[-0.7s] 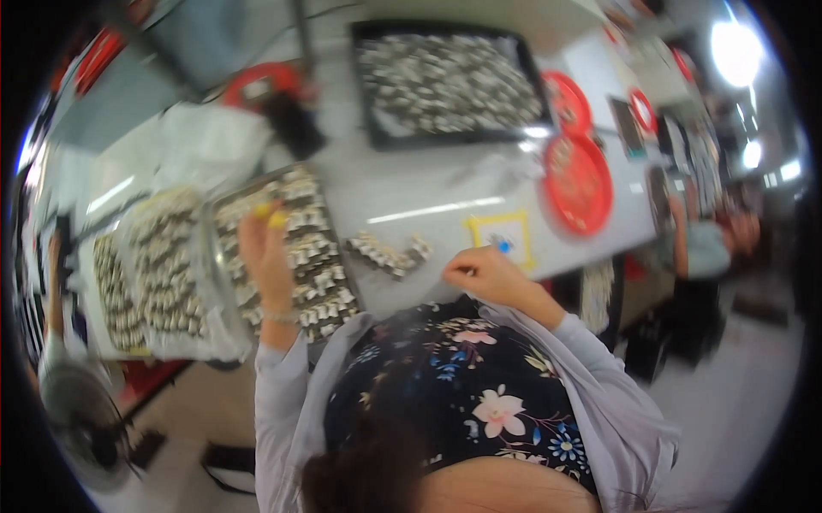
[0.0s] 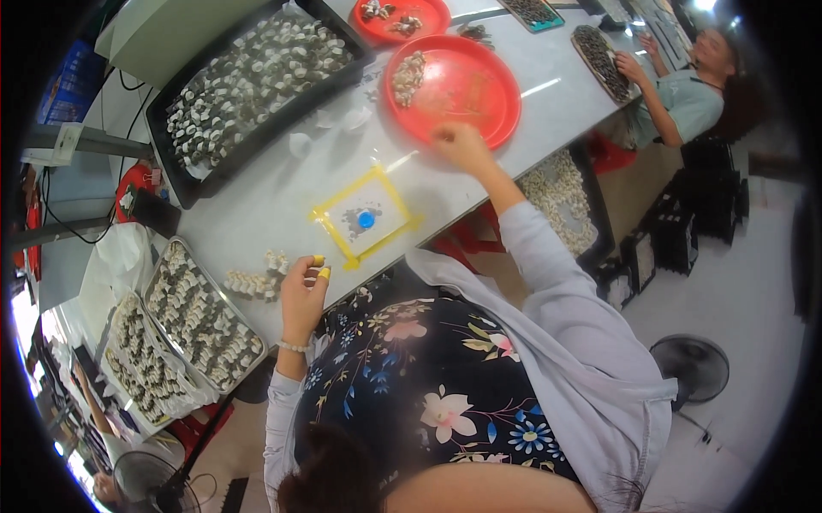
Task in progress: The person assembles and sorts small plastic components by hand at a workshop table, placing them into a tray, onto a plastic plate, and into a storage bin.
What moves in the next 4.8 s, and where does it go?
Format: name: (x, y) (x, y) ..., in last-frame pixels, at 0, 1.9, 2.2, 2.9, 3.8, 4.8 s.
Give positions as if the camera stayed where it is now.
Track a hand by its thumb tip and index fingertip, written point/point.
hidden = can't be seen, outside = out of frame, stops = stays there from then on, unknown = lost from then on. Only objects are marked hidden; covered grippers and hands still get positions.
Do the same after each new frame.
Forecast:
small cream plastic insert: hidden hidden hidden (408, 179) (393, 220) (369, 218)
left hand: (324, 273)/(318, 261) (270, 91)/(266, 87) (182, 117)/(182, 117) (275, 226)/(266, 224) (282, 207)/(274, 196) (311, 253)/(315, 237)
right hand: (430, 145)/(427, 138) (433, 111)/(433, 106) (440, 101)/(437, 94) (418, 174)/(404, 167) (396, 225)/(392, 214) (375, 222)/(373, 217)

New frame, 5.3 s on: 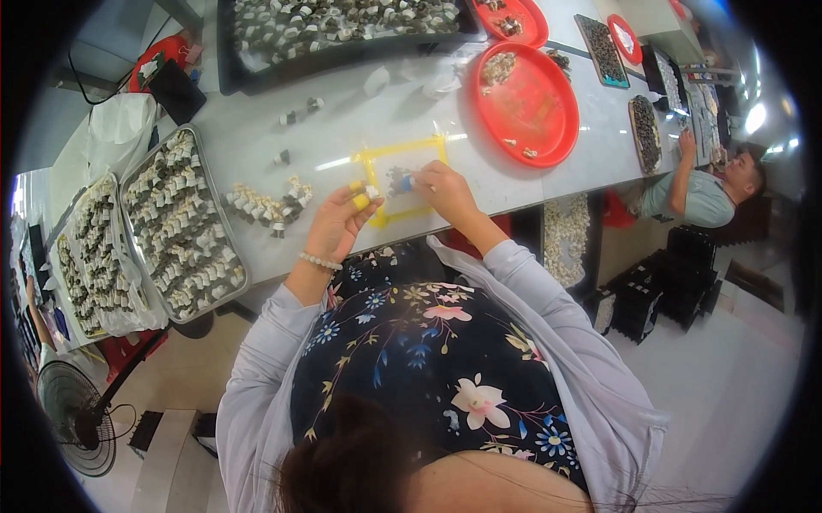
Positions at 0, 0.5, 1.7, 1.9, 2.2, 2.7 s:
black and white plastic component: (370, 192) (387, 188) (410, 205) (352, 219) hidden hidden
small cream plastic insert: (411, 181) (412, 179) (416, 202) hidden hidden hidden
left hand: (361, 196)/(365, 183) (379, 193)/(384, 184) (400, 210)/(401, 202) (361, 226)/(357, 214) (325, 226)/(321, 214) (309, 212)/(288, 191)
right hand: (416, 185)/(415, 179) (418, 186)/(415, 174) (422, 211)/(413, 196) (420, 211)/(413, 187) (450, 195)/(446, 177) (535, 134)/(537, 125)

